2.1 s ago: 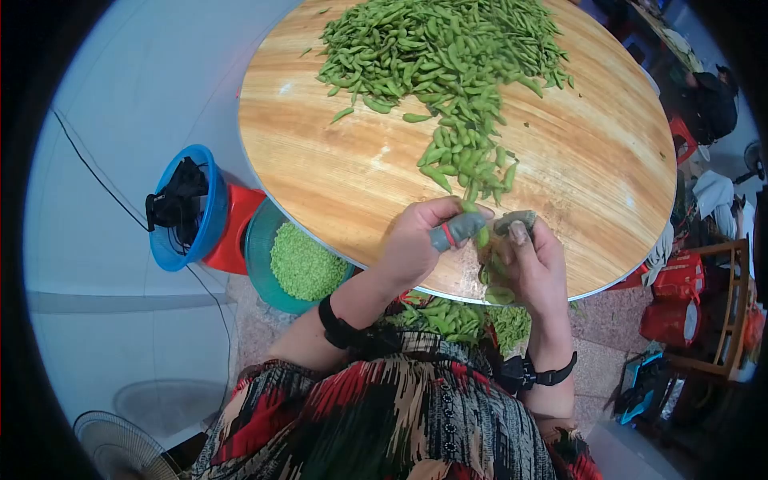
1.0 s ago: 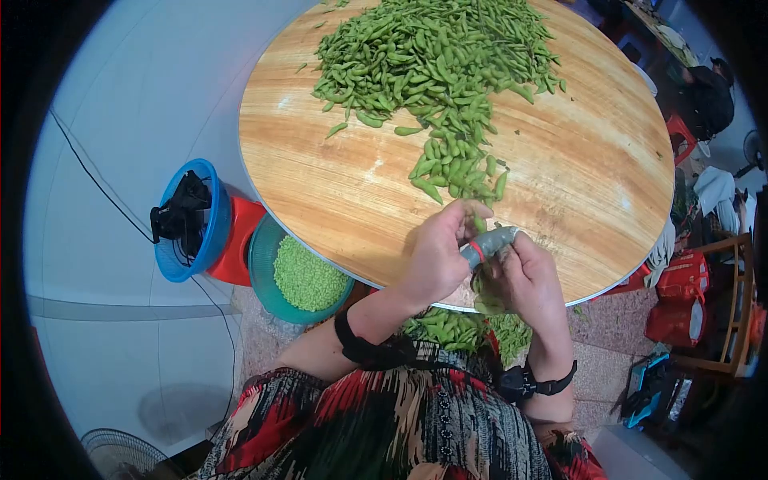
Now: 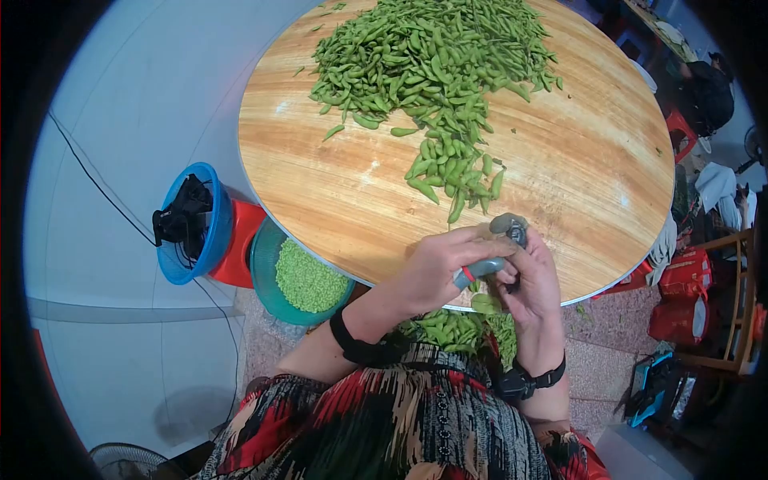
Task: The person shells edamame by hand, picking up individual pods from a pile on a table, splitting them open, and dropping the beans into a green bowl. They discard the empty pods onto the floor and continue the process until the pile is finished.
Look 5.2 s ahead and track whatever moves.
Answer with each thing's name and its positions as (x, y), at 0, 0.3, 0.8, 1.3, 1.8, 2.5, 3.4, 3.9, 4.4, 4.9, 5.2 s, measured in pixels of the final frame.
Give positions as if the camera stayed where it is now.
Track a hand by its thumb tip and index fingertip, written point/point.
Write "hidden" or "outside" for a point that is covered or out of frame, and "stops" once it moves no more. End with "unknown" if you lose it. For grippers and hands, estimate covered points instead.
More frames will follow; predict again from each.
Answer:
green edamame pod: (497, 184) (497, 184) (490, 189) (475, 247) (475, 247) (474, 247) (467, 246) hidden hidden hidden hidden
green edamame pod: hidden hidden hidden hidden (472, 199) (472, 199) (472, 199) (472, 199) (480, 208) (487, 239) (481, 265)
left hand: (485, 256)/(508, 232) (466, 252)/(475, 239) (418, 232)/(424, 228) (465, 234)/(468, 225) (485, 255)/(482, 254) (453, 265)/(465, 213) (454, 255)/(465, 234) (426, 229)/(435, 217) (472, 253)/(492, 230) (467, 243)/(477, 224) (468, 260)/(475, 249)
right hand: (506, 238)/(503, 223) (509, 233)/(506, 217) (493, 199)/(504, 192) (495, 247)/(480, 267) (490, 262)/(479, 272) (482, 228)/(478, 232) (484, 228)/(486, 224) (484, 216)/(496, 210) (496, 239)/(497, 240) (485, 253)/(485, 252) (489, 266)/(480, 285)

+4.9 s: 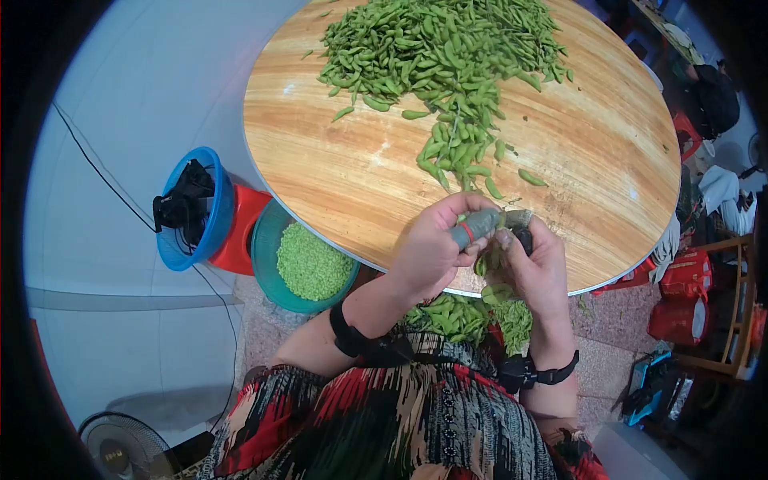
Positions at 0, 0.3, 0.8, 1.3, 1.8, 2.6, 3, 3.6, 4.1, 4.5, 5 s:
green edamame pod: (500, 223) (495, 249) (489, 235) (484, 223) hidden hidden hidden hidden hidden hidden hidden
green edamame pod: (493, 187) (493, 187) (493, 187) (493, 187) (493, 187) (497, 219) (491, 231) (488, 255) (487, 234) (501, 231) (496, 244)
handful of shelled beans: hidden (461, 229) (457, 236) (462, 228) hidden hidden (453, 220) (461, 234) (472, 238) (477, 240) (477, 245)
left hand: (483, 224)/(493, 206) (484, 242)/(491, 230) (484, 239)/(482, 234) (487, 238)/(489, 216) (477, 251)/(513, 213) (490, 229)/(496, 204) (483, 222)/(494, 216) (485, 239)/(490, 234) (498, 247)/(497, 233) (502, 247)/(505, 225) (493, 250)/(509, 207)
right hand: (500, 236)/(499, 235) (505, 248)/(495, 268) (495, 252)/(486, 262) (503, 238)/(495, 245) (506, 221)/(505, 206) (507, 216)/(508, 216) (521, 229)/(500, 258) (510, 247)/(498, 255) (509, 253)/(506, 249) (504, 247)/(497, 244) (510, 238)/(510, 221)

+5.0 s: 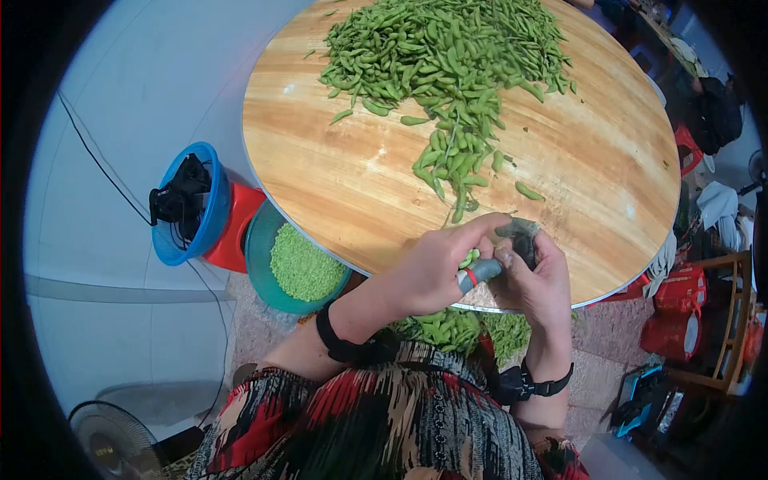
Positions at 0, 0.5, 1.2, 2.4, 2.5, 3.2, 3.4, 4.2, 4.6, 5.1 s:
green edamame pod: (497, 161) (497, 161) (493, 160) (502, 259) (501, 259) (488, 250) (483, 251) (468, 364) hidden hidden
green edamame pod: hidden hidden hidden hidden hidden hidden hidden (465, 240) (481, 240) (487, 252)
left hand: (485, 264)/(504, 221) (472, 268)/(485, 252) (266, 245)/(264, 235) (504, 244)/(499, 239) (505, 246)/(500, 242) (478, 268)/(492, 245) (466, 286)/(478, 233) (428, 253)/(438, 238) (470, 257)/(483, 234) (490, 232)/(481, 232)
right hand: (504, 252)/(504, 234) (496, 246)/(497, 235) (487, 198)/(491, 182) (519, 261)/(509, 274) (517, 261)/(507, 274) (502, 256)/(505, 240) (485, 272)/(492, 247) (502, 352)/(492, 344) (492, 249)/(503, 245) (514, 253)/(495, 282)

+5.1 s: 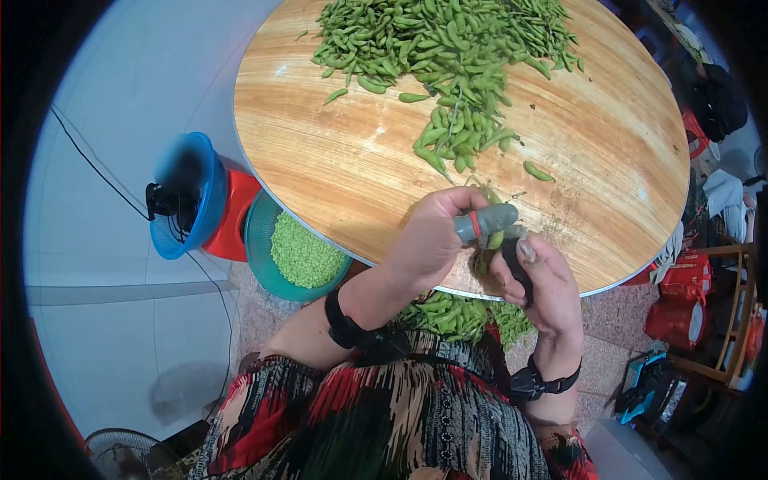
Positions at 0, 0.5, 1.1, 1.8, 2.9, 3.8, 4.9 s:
green edamame pod: (496, 239) (491, 264) (502, 217) hidden (486, 263) hidden hidden
green edamame pod: (538, 172) (538, 172) (538, 172) (538, 172) (538, 172) (538, 172) (523, 234)
left hand: (498, 216)/(489, 216) (497, 241)/(488, 238) (503, 241)/(503, 218) (472, 245)/(509, 197) (488, 259)/(492, 241) (412, 198)/(422, 193) (513, 261)/(533, 219)
right hand: (525, 240)/(505, 271) (503, 258)/(492, 271) (512, 243)/(506, 244) (508, 222)/(514, 230) (517, 226)/(515, 211) (538, 172)/(540, 184) (532, 229)/(522, 234)

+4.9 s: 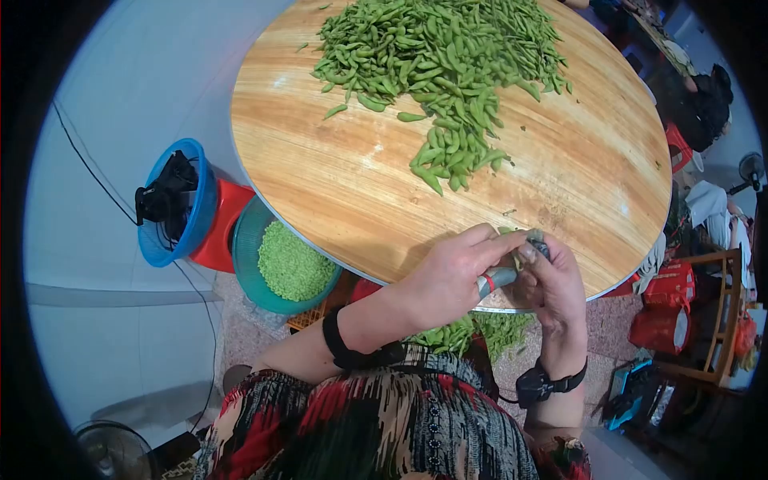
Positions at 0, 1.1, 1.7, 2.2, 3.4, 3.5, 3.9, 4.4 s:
green edamame pod: (514, 248) (468, 261) (451, 223) hidden hidden hidden hidden hidden
green edamame pod: hidden hidden hidden (446, 188) (489, 215) (485, 219) (477, 251) (482, 259)
left hand: (507, 273)/(526, 235) (465, 258)/(471, 253) (429, 240)/(443, 212) (431, 255)/(437, 220) (435, 230)/(440, 219) (454, 236)/(461, 217) (472, 245)/(478, 233) (475, 247)/(484, 243)
right hand: (524, 244)/(514, 249) (478, 261)/(468, 267) (459, 223)/(452, 237) (475, 221)/(471, 193) (504, 233)/(510, 215) (508, 236)/(515, 228) (518, 245)/(513, 245) (502, 265)/(489, 288)

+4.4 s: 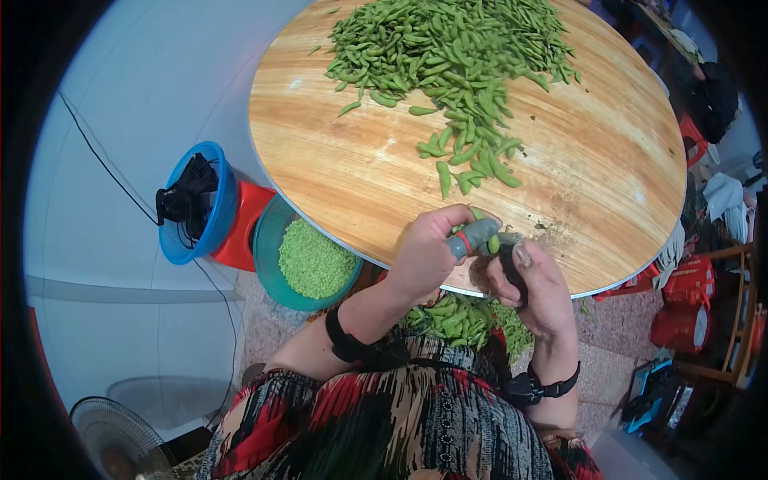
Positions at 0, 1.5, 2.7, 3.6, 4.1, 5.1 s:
green edamame pod: (493, 242) (475, 236) hidden hidden hidden hidden
green edamame pod: (504, 174) (504, 174) (491, 211) (491, 238) (499, 214) (495, 251)
left hand: (486, 231)/(495, 227) (467, 249)/(487, 200) (465, 228)/(475, 220) (483, 216)/(488, 227) (490, 218)/(502, 198) (496, 231)/(507, 179)
right hand: (513, 248)/(501, 272) (493, 229)/(497, 212) (484, 233)/(486, 228) (494, 249)/(483, 257) (510, 220)/(500, 230) (511, 210)/(510, 198)

